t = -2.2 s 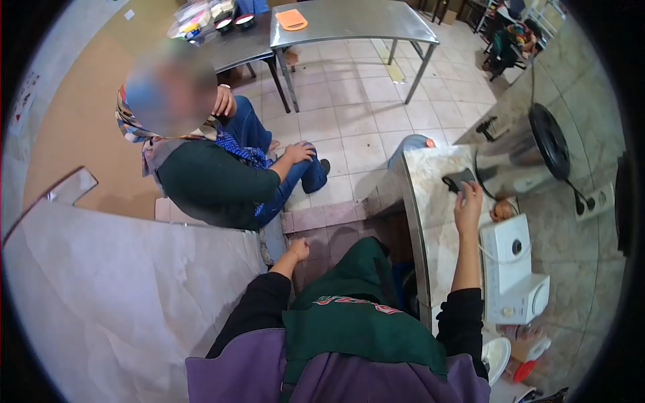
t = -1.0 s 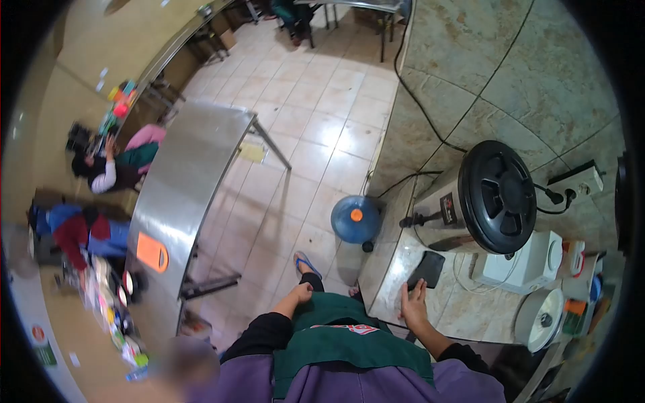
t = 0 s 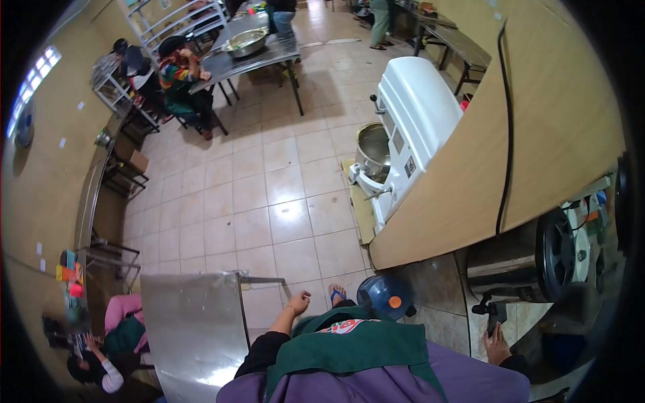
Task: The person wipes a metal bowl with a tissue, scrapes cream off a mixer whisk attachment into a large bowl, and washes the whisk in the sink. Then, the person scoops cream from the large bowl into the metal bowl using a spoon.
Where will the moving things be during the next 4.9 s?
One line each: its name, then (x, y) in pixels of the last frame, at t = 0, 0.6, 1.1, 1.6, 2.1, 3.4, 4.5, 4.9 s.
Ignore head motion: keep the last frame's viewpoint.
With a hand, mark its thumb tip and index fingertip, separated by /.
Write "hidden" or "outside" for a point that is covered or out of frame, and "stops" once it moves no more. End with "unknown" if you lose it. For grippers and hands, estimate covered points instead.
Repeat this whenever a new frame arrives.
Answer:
pink tissue pack: hidden (498, 173) (498, 173) (498, 173) (498, 173) (514, 162) (511, 120) (442, 75)
left hand: (308, 299)/(310, 296) (281, 225)/(284, 225) (331, 82)/(333, 81) (414, 61)/(418, 56) (414, 63)/(418, 60) (414, 63)/(418, 62) (413, 63)/(417, 59) (413, 52)/(417, 46)
right hand: (489, 346)/(488, 332) (368, 295)/(371, 294) (409, 132)/(416, 129) (497, 124)/(501, 127) (504, 168)/(507, 163) (525, 153)/(526, 157) (519, 123)/(521, 125) (444, 85)/(446, 78)

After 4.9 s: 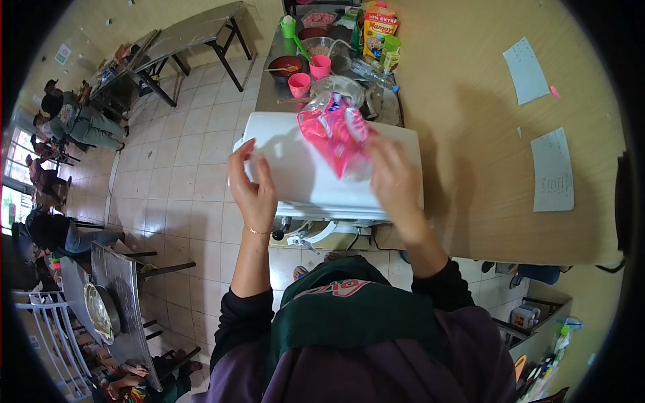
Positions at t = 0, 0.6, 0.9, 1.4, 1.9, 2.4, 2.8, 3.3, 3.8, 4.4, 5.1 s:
pink tissue pack: (336, 134) (342, 134) (337, 129) (344, 145) (344, 147) (341, 155) (346, 155) (340, 149) (319, 133) stops
white tissue wad: hidden hidden hidden (353, 134) (410, 100) (368, 121) (388, 89) (429, 78) (434, 240) (465, 340) (521, 321)
left hand: (259, 157)/(248, 141) (345, 163)/(337, 141) (339, 168)/(332, 142) (324, 172)/(318, 126) (314, 161)/(313, 128) (316, 161)/(308, 125) (314, 157)/(309, 125) (305, 151)/(297, 123) (396, 261)/(382, 146) (478, 324)/(483, 314) (533, 307)/(534, 302)
right hand: (378, 159)/(368, 145) (357, 156)/(355, 134) (352, 161)/(348, 139) (367, 121)/(362, 111) (486, 101)/(481, 74) (367, 122)/(370, 93) (418, 78)/(437, 46) (483, 93)/(494, 73) (465, 291)/(476, 228) (467, 348)/(469, 332) (524, 325)/(519, 314)

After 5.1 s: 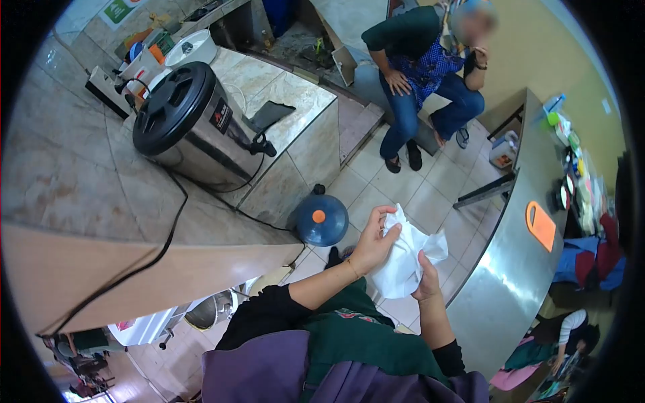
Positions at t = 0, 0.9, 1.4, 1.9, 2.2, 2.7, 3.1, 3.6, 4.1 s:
white tissue wad: (405, 254) (427, 104) (377, 62) (317, 16) outside outside outside (189, 16) (196, 19)
stainless steel bowl: hidden hidden (185, 39) (185, 39) (185, 39) (185, 39) (184, 41) (194, 21) (196, 13)
left hand: (399, 226)/(398, 214) (406, 80)/(405, 82) (309, 55)/(299, 53) (275, 49)/(262, 52) (277, 36)/(269, 44) (213, 14)/(210, 27) (193, 39)/(193, 52) (204, 23)/(195, 31) (202, 18)/(189, 25)
right hand: (417, 253)/(407, 236) (428, 105)/(420, 99) (379, 62)/(372, 57) (319, 15)/(314, 11) outside outside outside (196, 15)/(192, 13) (203, 14)/(199, 16)

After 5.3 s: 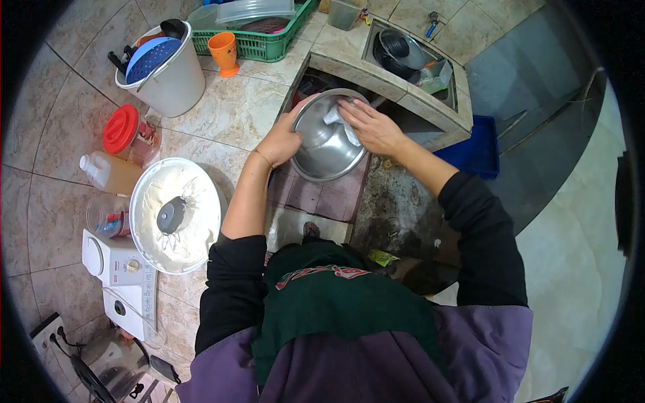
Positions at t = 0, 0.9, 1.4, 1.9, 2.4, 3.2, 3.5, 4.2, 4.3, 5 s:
white tissue wad: (342, 119) (380, 131) (376, 188) (387, 203) (352, 196) (294, 186) (279, 182) (348, 136) (351, 154) (324, 101)
stainless steel bowl: (329, 135) (344, 131) (350, 145) (346, 198) (346, 213) (301, 203) (275, 173) (290, 166) (291, 162) (313, 154)
left hand: (298, 138)/(316, 98) (323, 151)/(310, 140) (326, 151)/(336, 142) (317, 160)/(324, 158) (338, 191)/(323, 156) (276, 165)/(296, 173) (259, 169)/(277, 173) (260, 166)/(274, 177) (257, 167)/(273, 176) (280, 128)/(295, 146)
right hand: (355, 134)/(347, 118) (357, 126)/(353, 122) (363, 163)/(357, 148) (363, 167)/(355, 173) (325, 163)/(327, 176) (298, 201)/(293, 177) (281, 201)/(269, 180) (340, 122)/(329, 129) (346, 132)/(332, 140) (326, 100)/(315, 103)

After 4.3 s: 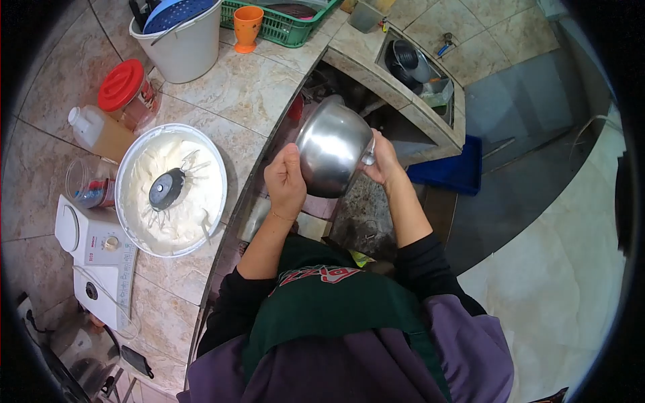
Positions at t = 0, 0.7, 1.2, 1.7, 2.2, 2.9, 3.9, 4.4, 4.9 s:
white tissue wad: (369, 151) (368, 94) (317, 164) (393, 111) (349, 109) (391, 127) (396, 157) (349, 172) (369, 140)
stainless steel bowl: (332, 147) (352, 142) (326, 127) (352, 138) (337, 161) (355, 158) (371, 104) (344, 141) (335, 155)
left hand: (290, 146)/(301, 159) (325, 110)/(330, 132) (272, 121)/(297, 117) (295, 119)/(319, 121) (303, 118)/(315, 131) (324, 131)/(322, 144) (317, 123)/(324, 119) (320, 165)/(303, 135) (303, 160)/(306, 141)
right hand: (367, 129)/(353, 134) (372, 95)/(356, 95) (330, 190)/(318, 168) (405, 122)/(389, 107) (369, 118)/(351, 108) (404, 129)/(394, 114) (411, 139)/(398, 134) (350, 192)/(349, 181) (384, 158)/(374, 151)

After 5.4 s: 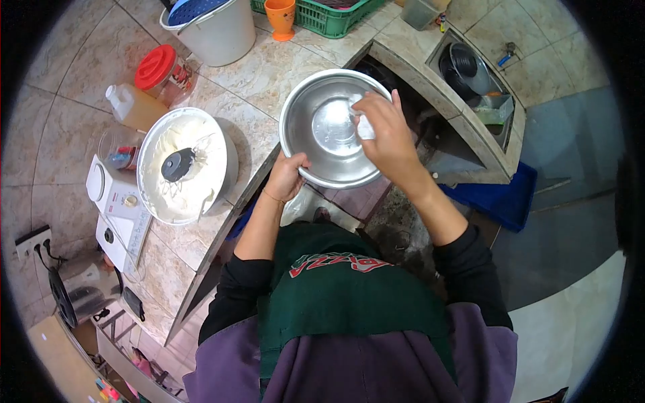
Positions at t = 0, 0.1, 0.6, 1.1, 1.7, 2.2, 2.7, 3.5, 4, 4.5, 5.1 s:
white tissue wad: (364, 123) (344, 132) (334, 142) hidden hidden hidden hidden hidden (163, 228) (175, 208) (172, 243)
stainless steel bowl: (337, 128) (341, 129) (304, 107) (93, 229) (44, 275) (101, 126) (220, 158) (185, 240) (185, 210) (188, 217) (157, 195)
left hand: (307, 158)/(308, 142) (311, 163)/(310, 148) (236, 154)/(271, 129) unknown
right hand: (358, 131)/(356, 110) (338, 131)/(347, 102) (316, 175)/(299, 154) (181, 391)/(104, 321) unknown

